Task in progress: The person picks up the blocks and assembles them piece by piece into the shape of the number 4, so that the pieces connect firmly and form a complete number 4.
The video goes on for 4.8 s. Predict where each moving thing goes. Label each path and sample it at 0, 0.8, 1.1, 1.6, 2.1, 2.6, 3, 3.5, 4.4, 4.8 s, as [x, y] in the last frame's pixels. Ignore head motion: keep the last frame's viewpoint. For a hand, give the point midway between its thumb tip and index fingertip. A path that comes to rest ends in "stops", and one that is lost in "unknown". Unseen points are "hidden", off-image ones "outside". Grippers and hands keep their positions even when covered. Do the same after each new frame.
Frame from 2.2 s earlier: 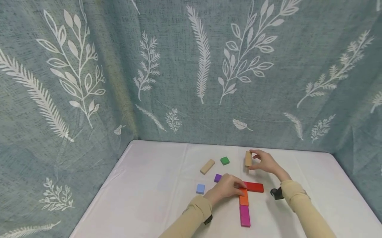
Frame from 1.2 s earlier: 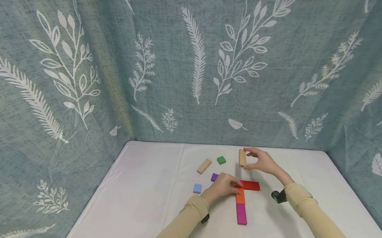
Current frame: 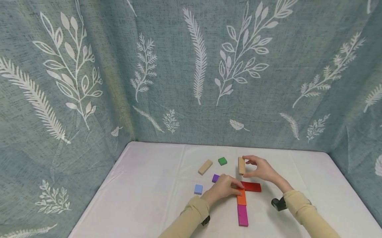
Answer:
right hand: [233, 164] [232, 168] [232, 170] [232, 171] [231, 171] [231, 171] [232, 169] [236, 164] [236, 167] [236, 173]

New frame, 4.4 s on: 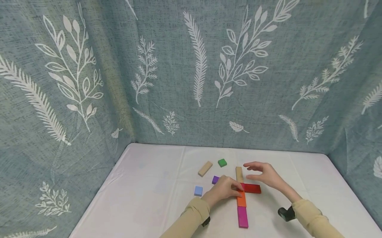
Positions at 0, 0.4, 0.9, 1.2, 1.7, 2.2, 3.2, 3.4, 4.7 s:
left hand: [234, 191] [234, 191] [234, 191] [234, 191] [234, 191] [234, 191] [234, 191] [235, 189] [216, 169]
right hand: [236, 170] [235, 175] [234, 179] [233, 181] stops

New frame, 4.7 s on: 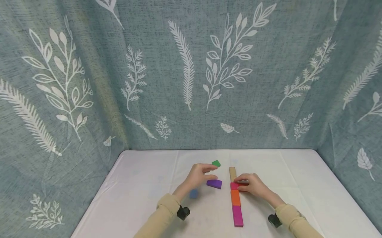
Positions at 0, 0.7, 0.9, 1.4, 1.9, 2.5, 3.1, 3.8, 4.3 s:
purple rectangular block: [214, 184] [214, 184] [214, 184] [214, 183] [214, 183] [214, 183] [214, 182] [216, 176] [220, 175]
left hand: [210, 170] [202, 171] [203, 174] [204, 178] [204, 180] [204, 180] [203, 179] [205, 174] [209, 173]

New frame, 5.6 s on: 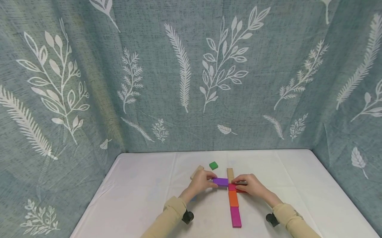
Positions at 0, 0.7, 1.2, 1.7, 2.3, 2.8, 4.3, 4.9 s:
left hand: [210, 180] [210, 183] [210, 185] [210, 186] [211, 186] [211, 184] [207, 172] [199, 167]

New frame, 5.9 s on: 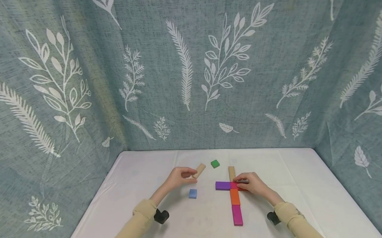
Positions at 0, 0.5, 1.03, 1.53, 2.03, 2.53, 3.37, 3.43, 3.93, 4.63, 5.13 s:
light blue square block: [193, 194] [193, 194] [193, 193] [193, 193] [193, 193] [194, 191] [197, 179] [197, 178] [202, 172] [207, 172] [209, 176]
left hand: [189, 174] [185, 185] [186, 189] [187, 191] [187, 191] [188, 188] [190, 177] [191, 176] [195, 170] [200, 170] [203, 174]

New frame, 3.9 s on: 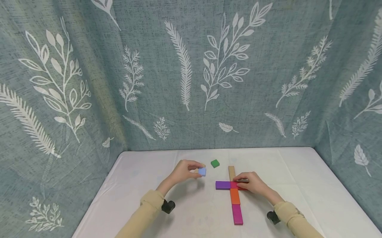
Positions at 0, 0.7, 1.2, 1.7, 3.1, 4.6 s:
light blue square block: [202, 172] [207, 172] [209, 176] [211, 180] [211, 185] [211, 184]
left hand: [195, 170] [200, 170] [202, 174] [203, 178] [203, 182] [203, 182]

